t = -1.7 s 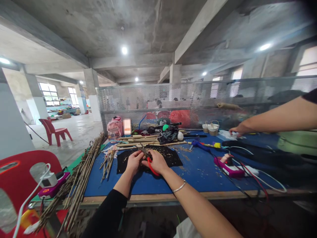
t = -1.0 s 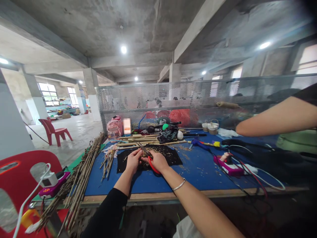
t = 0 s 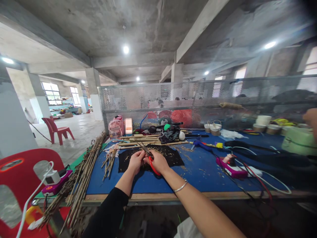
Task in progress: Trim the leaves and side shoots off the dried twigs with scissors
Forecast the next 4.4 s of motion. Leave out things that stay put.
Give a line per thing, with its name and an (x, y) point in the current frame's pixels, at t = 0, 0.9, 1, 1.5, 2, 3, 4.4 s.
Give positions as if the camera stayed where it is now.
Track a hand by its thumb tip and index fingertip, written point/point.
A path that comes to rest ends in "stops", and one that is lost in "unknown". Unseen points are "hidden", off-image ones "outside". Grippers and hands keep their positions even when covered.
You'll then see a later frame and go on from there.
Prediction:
dried twig: (145, 153) (146, 154) (146, 153) (146, 154) (145, 154) (145, 153) (139, 152)
left hand: (146, 151)/(147, 152) (147, 154)/(146, 153) (147, 154)/(146, 153) (147, 153)/(145, 153) (145, 152)/(146, 153) (146, 153)/(146, 152) (137, 151)/(142, 154)

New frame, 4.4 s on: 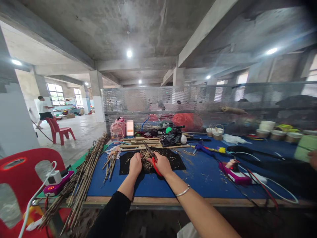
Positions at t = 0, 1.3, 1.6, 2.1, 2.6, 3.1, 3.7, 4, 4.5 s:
dried twig: (140, 155) (147, 156) stops
left hand: (138, 153)/(143, 157) (148, 156)/(148, 156) (146, 155)/(146, 154) (147, 155)/(148, 155) (148, 156)/(149, 156) stops

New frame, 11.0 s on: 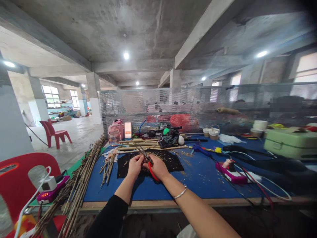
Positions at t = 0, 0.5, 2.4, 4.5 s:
red and yellow handled scissors: (149, 163) (149, 163) (166, 144) (169, 156)
left hand: (145, 156)/(146, 156) (143, 156)/(144, 157) (173, 188)/(176, 181) (116, 158)/(115, 160)
right hand: (145, 164)/(147, 158) (144, 166)/(147, 157) (171, 133)/(164, 138) (168, 147)/(164, 151)

